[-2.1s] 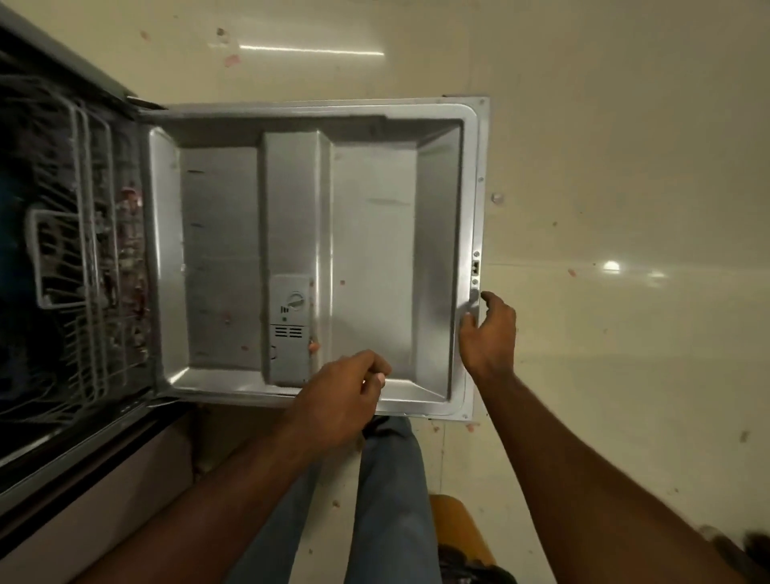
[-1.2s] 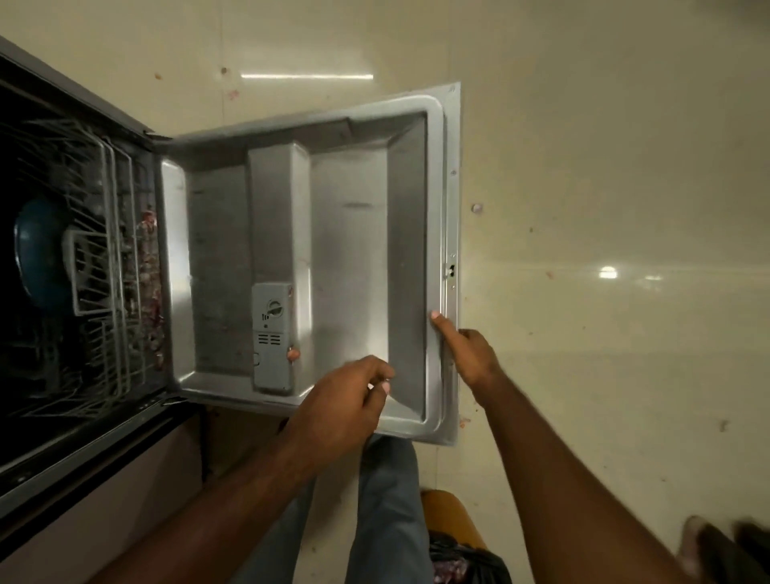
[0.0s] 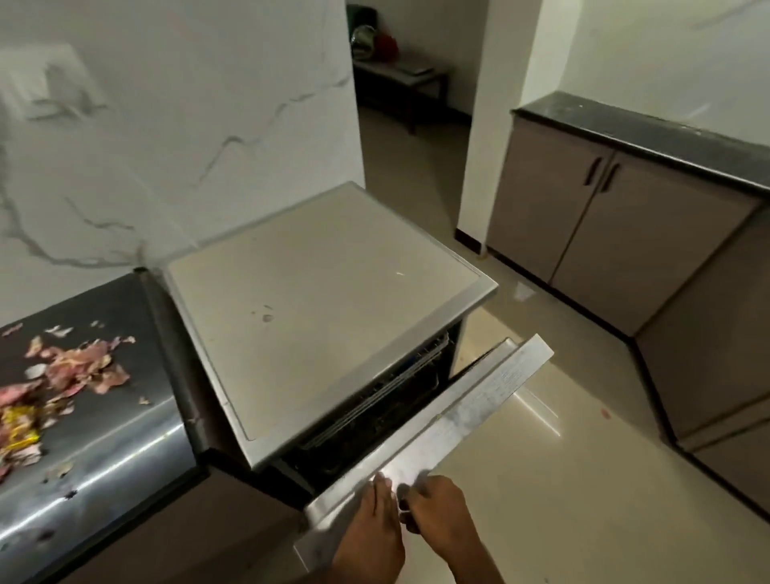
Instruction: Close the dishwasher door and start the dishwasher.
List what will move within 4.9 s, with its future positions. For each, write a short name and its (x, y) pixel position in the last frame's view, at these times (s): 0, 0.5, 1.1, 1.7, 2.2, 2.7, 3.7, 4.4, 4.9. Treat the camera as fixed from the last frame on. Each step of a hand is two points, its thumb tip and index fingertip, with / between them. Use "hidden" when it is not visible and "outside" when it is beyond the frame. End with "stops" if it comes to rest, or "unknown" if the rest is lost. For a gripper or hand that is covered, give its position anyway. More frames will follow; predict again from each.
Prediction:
steel dishwasher door: (421, 443) (404, 396) (394, 412) (375, 420) (380, 424) (380, 425) (371, 412) (403, 403) (403, 403)
left hand: (394, 515)/(395, 476) (332, 415)/(330, 366) (337, 403)/(329, 371) (336, 415)/(323, 376) (345, 413)/(330, 379) (340, 413)/(328, 379) (327, 417)/(321, 380) (297, 445)/(270, 380) (321, 393)/(281, 377)
right hand: (403, 490)/(406, 515) (373, 434)/(377, 443) (400, 424)/(369, 367) (390, 401)/(370, 365) (383, 397)/(365, 360) (385, 395)/(366, 365) (367, 395)/(346, 356) (375, 389)/(353, 352) (330, 351)/(351, 343)

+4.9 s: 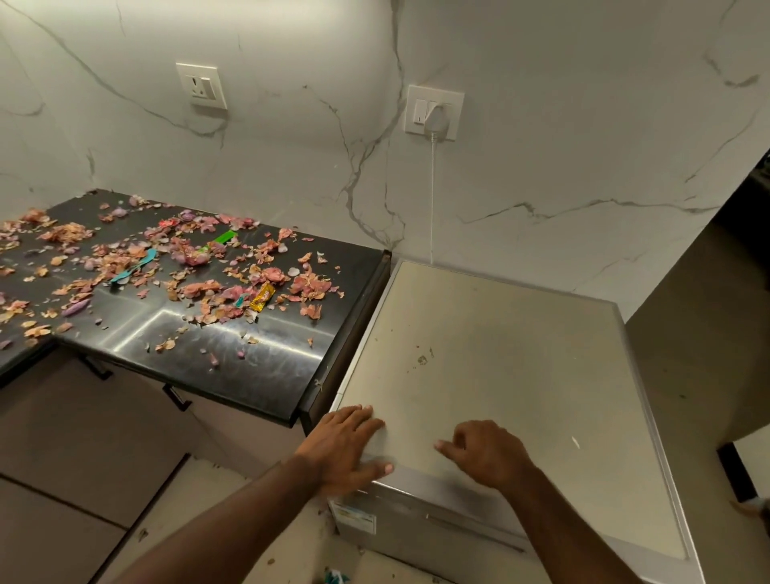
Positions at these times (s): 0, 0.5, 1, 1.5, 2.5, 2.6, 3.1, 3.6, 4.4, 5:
left hand: (392, 468)/(384, 418) (400, 317)/(388, 314) (414, 184)/(404, 180) (417, 174)/(404, 164) (433, 341)/(429, 338) (424, 367)/(422, 361) (371, 505)/(385, 416) (342, 475)/(383, 417) (344, 491)/(382, 423) (350, 497)/(381, 426)
right hand: (433, 443)/(458, 455) (445, 403)/(463, 378) (441, 396)/(464, 372) (446, 394)/(470, 366) (444, 392)/(471, 369) (444, 394)/(471, 374) (447, 411)/(478, 388) (476, 491)/(488, 440) stops

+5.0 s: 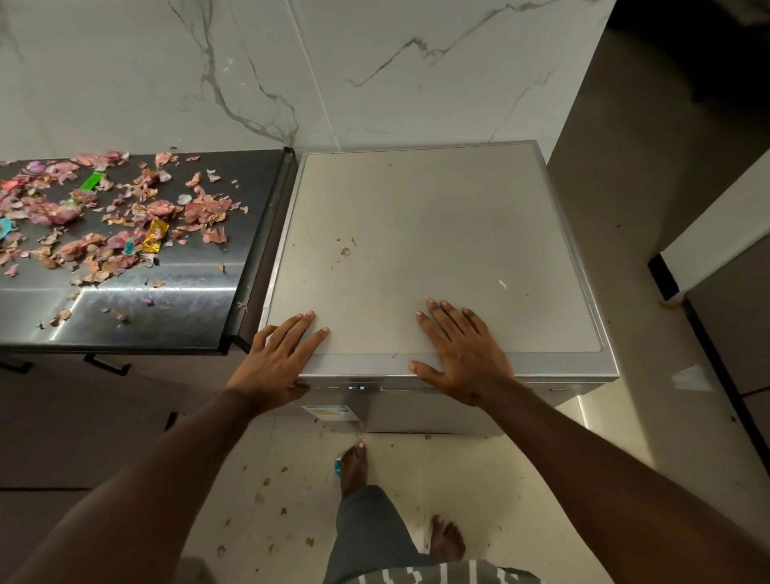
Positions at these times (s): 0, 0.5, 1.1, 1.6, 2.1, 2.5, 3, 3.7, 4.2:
left hand: (307, 398)/(319, 328) (314, 398)/(320, 330) (315, 398)/(320, 329) (317, 398)/(321, 329) (333, 402)/(324, 323) (345, 355)/(322, 314) (345, 359)/(324, 319) stops
right hand: (414, 360)/(424, 311) (416, 359)/(427, 310) (417, 359)/(426, 310) (418, 359)/(428, 311) (416, 361)/(426, 312) (520, 394)/(499, 324) (567, 399)/(560, 325) (568, 400)/(565, 342) (566, 400)/(566, 343)

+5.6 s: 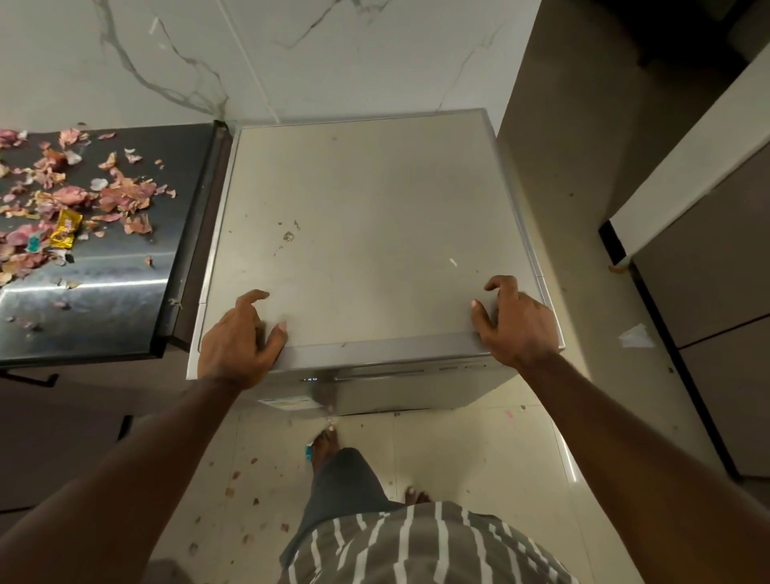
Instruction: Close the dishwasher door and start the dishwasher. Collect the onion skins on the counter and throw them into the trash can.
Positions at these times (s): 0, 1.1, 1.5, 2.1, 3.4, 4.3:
left hand: (282, 325)/(268, 304) (273, 326)/(263, 339) (275, 326)/(266, 338) (278, 328)/(266, 342) (232, 314)/(219, 321) (34, 302)/(39, 299)
right hand: (477, 300)/(492, 292) (483, 304)/(495, 316) (485, 303)/(497, 316) (484, 304)/(496, 318) (270, 289)/(287, 299) (69, 287)/(78, 277)

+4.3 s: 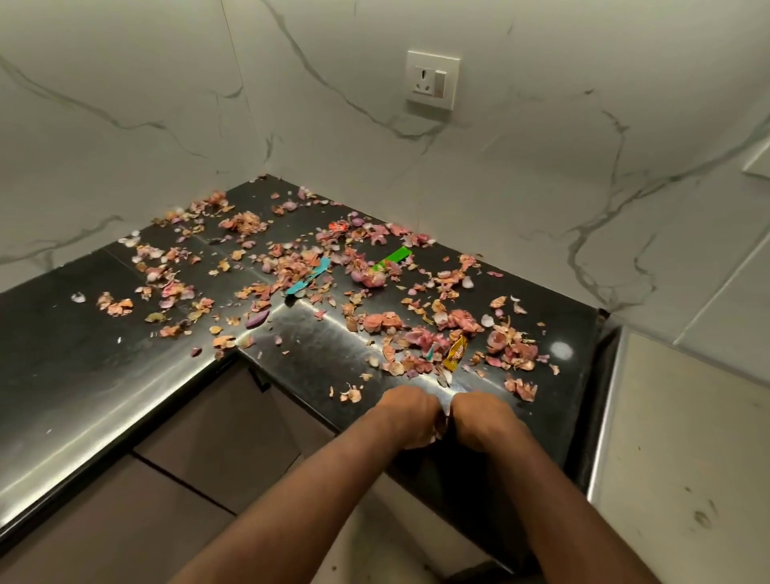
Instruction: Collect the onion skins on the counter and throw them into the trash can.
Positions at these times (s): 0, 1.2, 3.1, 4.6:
bunch of pink onion skins: (409, 346) (409, 346) (398, 357) (404, 342)
yellow wrapper: (455, 353) (455, 353) hidden (429, 334)
left hand: (434, 429)/(429, 420) (420, 392)/(411, 397) (459, 278)/(494, 300) (385, 317)/(394, 302)
right hand: (456, 426)/(455, 410) (438, 387)/(447, 388) (396, 372)/(424, 366) (435, 356)/(431, 330)

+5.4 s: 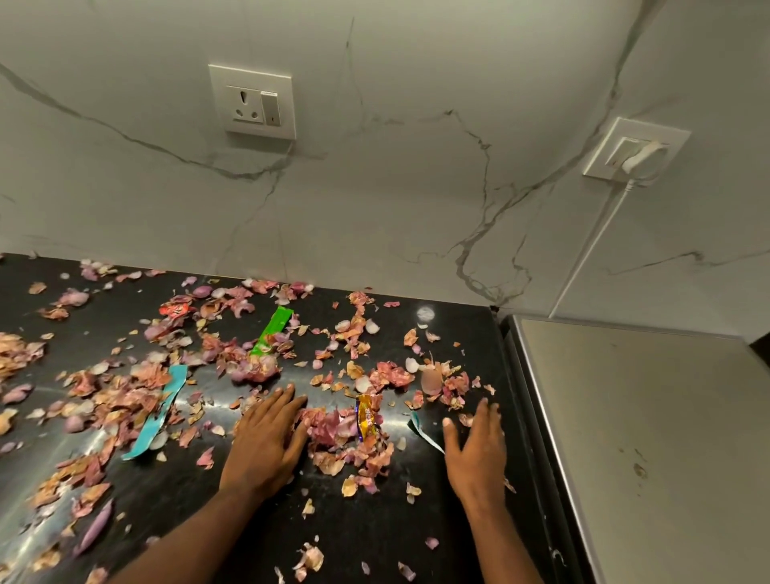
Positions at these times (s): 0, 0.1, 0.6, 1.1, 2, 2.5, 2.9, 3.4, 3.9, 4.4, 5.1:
bunch of pink onion skins: (339, 440) (339, 440) (339, 440) (339, 440) (341, 441) (340, 443) (340, 443) (340, 443) (340, 443) (322, 441) (313, 438)
small teal wrapper strip: (422, 431) (411, 423) (386, 445) stops
left hand: (305, 422)/(302, 393) (304, 420)/(301, 394) (306, 423)/(303, 395) (308, 426)/(303, 395) (304, 423)/(301, 396) (306, 424)/(302, 396) (307, 422)/(302, 395) (306, 422)/(304, 395) (307, 420)/(305, 395) (259, 412)/(278, 407) (144, 452)/(202, 448)
right hand: (449, 419)/(484, 397) (420, 426)/(446, 393) (465, 463)/(519, 444) (466, 478)/(515, 457) (415, 473)/(417, 442) (428, 497)/(447, 460) (408, 524)/(428, 482) (388, 531)/(383, 574) outside (320, 564)/(299, 554) outside/(209, 583)

